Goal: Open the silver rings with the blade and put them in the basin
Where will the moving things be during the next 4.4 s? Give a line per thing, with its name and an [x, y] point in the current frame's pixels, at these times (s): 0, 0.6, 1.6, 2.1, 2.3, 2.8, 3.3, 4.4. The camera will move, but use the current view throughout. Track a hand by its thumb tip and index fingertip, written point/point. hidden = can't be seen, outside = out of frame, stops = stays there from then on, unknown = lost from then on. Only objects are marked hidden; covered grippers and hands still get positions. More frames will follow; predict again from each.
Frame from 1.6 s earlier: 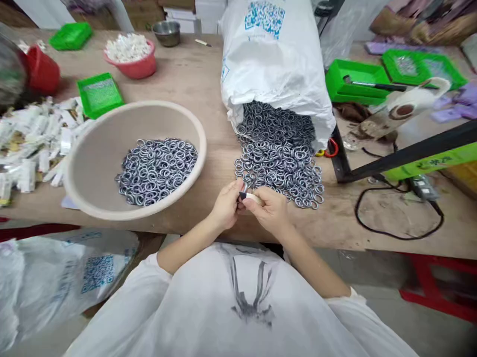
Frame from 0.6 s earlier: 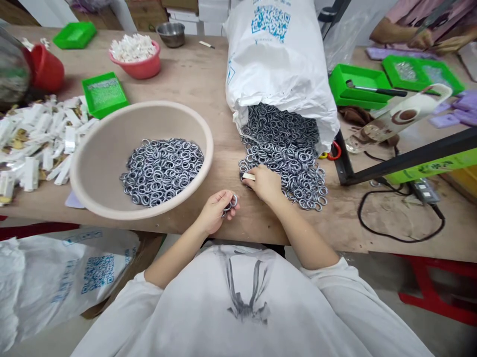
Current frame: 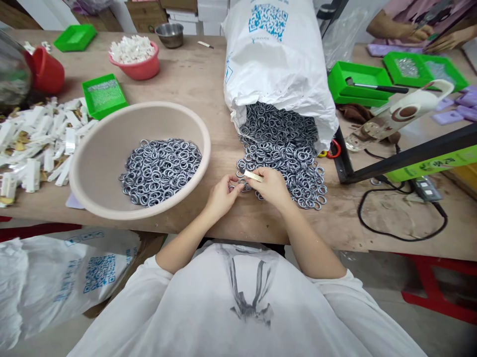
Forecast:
small blade with white handle: [252, 176] [259, 180] [254, 192] [242, 191] [238, 194] [263, 189] [254, 197] [251, 179]
bunch of silver rings: [235, 185] [245, 179] [245, 200] hidden hidden hidden hidden hidden
bunch of silver rings: hidden hidden hidden hidden hidden [251, 190] [250, 188] [227, 199]
left hand: [244, 185]/[238, 182] [251, 179]/[244, 184] [255, 178]/[245, 196] unknown
right hand: [248, 179]/[248, 179] [252, 182]/[250, 184] [251, 191]/[263, 203] [237, 195]/[240, 188] [237, 198]/[237, 192] [250, 191]/[252, 193] [255, 196]/[257, 204] [249, 182]/[249, 182]

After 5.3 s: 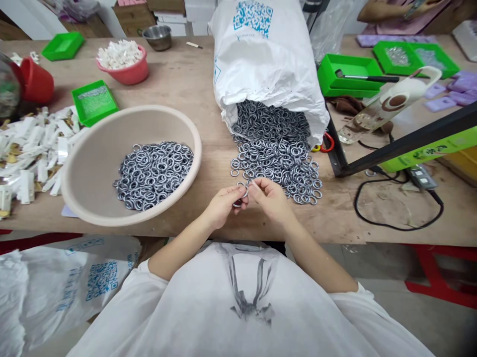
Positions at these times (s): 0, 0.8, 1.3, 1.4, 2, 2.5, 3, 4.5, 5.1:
small blade with white handle: [256, 185] [247, 199] [244, 183] [241, 184] [256, 189] [249, 201] [249, 182] [252, 198] [267, 176]
bunch of silver rings: [238, 200] [235, 204] [223, 203] [218, 202] [240, 203] [238, 205] [232, 205] [235, 202] [243, 215]
left hand: [252, 190]/[246, 201] [241, 185]/[235, 205] [230, 196]/[232, 204] [224, 196]/[228, 194] [243, 187]/[244, 200] [245, 189]/[240, 201] [237, 196]/[240, 199] [241, 186]/[238, 200] [246, 199]/[241, 213]
right hand: [245, 189]/[247, 192] [241, 202]/[255, 212] [240, 183]/[244, 181] [238, 188]/[240, 180] [242, 189]/[246, 190] [243, 204]/[250, 210] [246, 186]/[249, 181] [242, 202]/[250, 204] [257, 177]/[263, 188]

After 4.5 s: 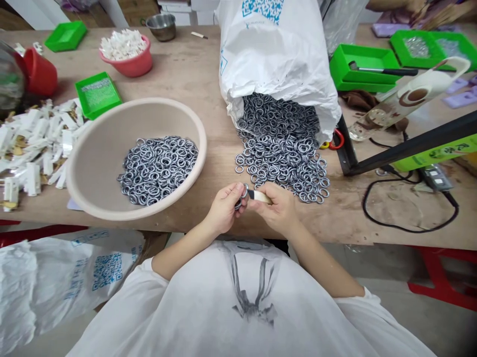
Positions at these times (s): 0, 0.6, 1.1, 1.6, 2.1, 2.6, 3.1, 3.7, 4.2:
small blade with white handle: [257, 195] [273, 174] [258, 173] [258, 176] [267, 182] [257, 198] [258, 179] [238, 172] [251, 184]
bunch of silver rings: [240, 199] [248, 213] [224, 200] [228, 198] [246, 201] [241, 205] [254, 221] [217, 202] [239, 206]
left hand: [247, 183]/[243, 197] [251, 197]/[246, 210] [228, 191]/[232, 190] [241, 183]/[235, 188] [254, 187]/[249, 198] [251, 190]/[244, 200] [255, 206]/[247, 218] [224, 186]/[223, 192] [247, 187]/[242, 199]
right hand: [247, 199]/[255, 201] [263, 174]/[268, 185] [256, 176]/[256, 176] [248, 177]/[248, 177] [254, 184]/[252, 185] [250, 201]/[252, 205] [252, 181]/[254, 190] [234, 177]/[237, 177] [244, 189]/[245, 184]

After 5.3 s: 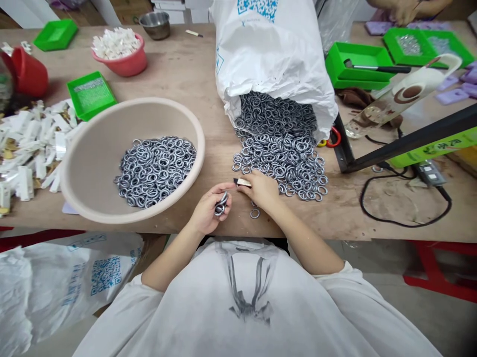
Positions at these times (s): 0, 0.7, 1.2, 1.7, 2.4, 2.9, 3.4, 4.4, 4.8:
small blade with white handle: [242, 182] [254, 185] [251, 198] [272, 172] [253, 176] [258, 190] [252, 180] [252, 182] [259, 181]
bunch of silver rings: [221, 204] [240, 204] [240, 204] [244, 211] [225, 203] [245, 205] [245, 198] [221, 201] [231, 198]
left hand: [229, 196]/[230, 191] [248, 186]/[244, 197] [249, 183]/[244, 196] [251, 192]/[245, 207] [230, 194]/[232, 193] [255, 188]/[252, 201] [254, 180]/[249, 193] [228, 190]/[230, 189] [244, 189]/[238, 190]
right hand: [239, 187]/[241, 180] [245, 187]/[246, 185] [246, 202]/[249, 201] [264, 175]/[263, 183] [246, 181]/[247, 184] [249, 189]/[247, 193] [253, 176]/[248, 179] [247, 188]/[250, 182] [249, 181]/[251, 189]

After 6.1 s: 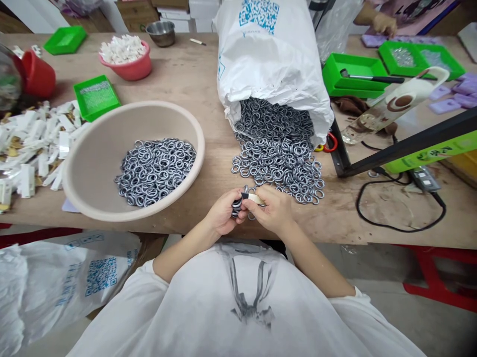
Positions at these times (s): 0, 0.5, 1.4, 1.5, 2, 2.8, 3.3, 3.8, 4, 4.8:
small blade with white handle: [252, 197] [263, 183] [274, 182] [271, 185] [267, 188] [267, 185] [262, 186] [256, 191] [264, 185] [249, 196]
bunch of silver rings: [237, 206] [147, 161] hidden hidden hidden hidden hidden hidden hidden hidden
bunch of silver rings: hidden hidden [249, 190] [251, 191] [253, 196] [247, 200] [241, 195] [245, 196] [248, 195] [244, 190]
left hand: [247, 196]/[242, 199] [163, 157]/[166, 147] [252, 194]/[251, 194] [255, 193]/[252, 194] [258, 189]/[253, 201] [251, 196]/[249, 204] [249, 193]/[249, 191] [252, 184]/[249, 198] [253, 184]/[247, 202] [248, 181]/[242, 197]
right hand: [244, 198]/[257, 207] [256, 185]/[258, 184] [265, 182]/[263, 182] [260, 187]/[258, 184] [255, 186]/[255, 190] [259, 184]/[262, 187] [257, 188]/[257, 192] [247, 195]/[251, 188] [252, 187]/[252, 188] [247, 198]/[251, 204]

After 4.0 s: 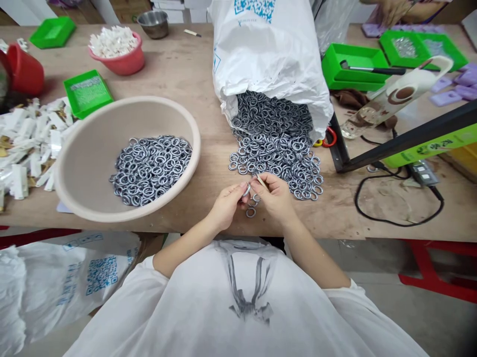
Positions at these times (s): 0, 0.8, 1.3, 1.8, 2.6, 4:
small blade with white handle: [262, 182] [247, 194] [263, 179] [258, 192] [256, 184] [247, 191]
bunch of silver rings: [246, 192] [241, 188] [251, 200] [223, 194] [242, 202] [218, 203]
left hand: [250, 182]/[245, 199] [245, 178]/[240, 195] [252, 187]/[245, 206] [226, 184]/[229, 187] [246, 186]/[245, 200] [227, 189]/[221, 195]
right hand: [249, 184]/[250, 185] [245, 196]/[249, 202] [258, 182]/[261, 193] [253, 198]/[257, 195] [245, 189]/[247, 187] [244, 196]/[245, 190]

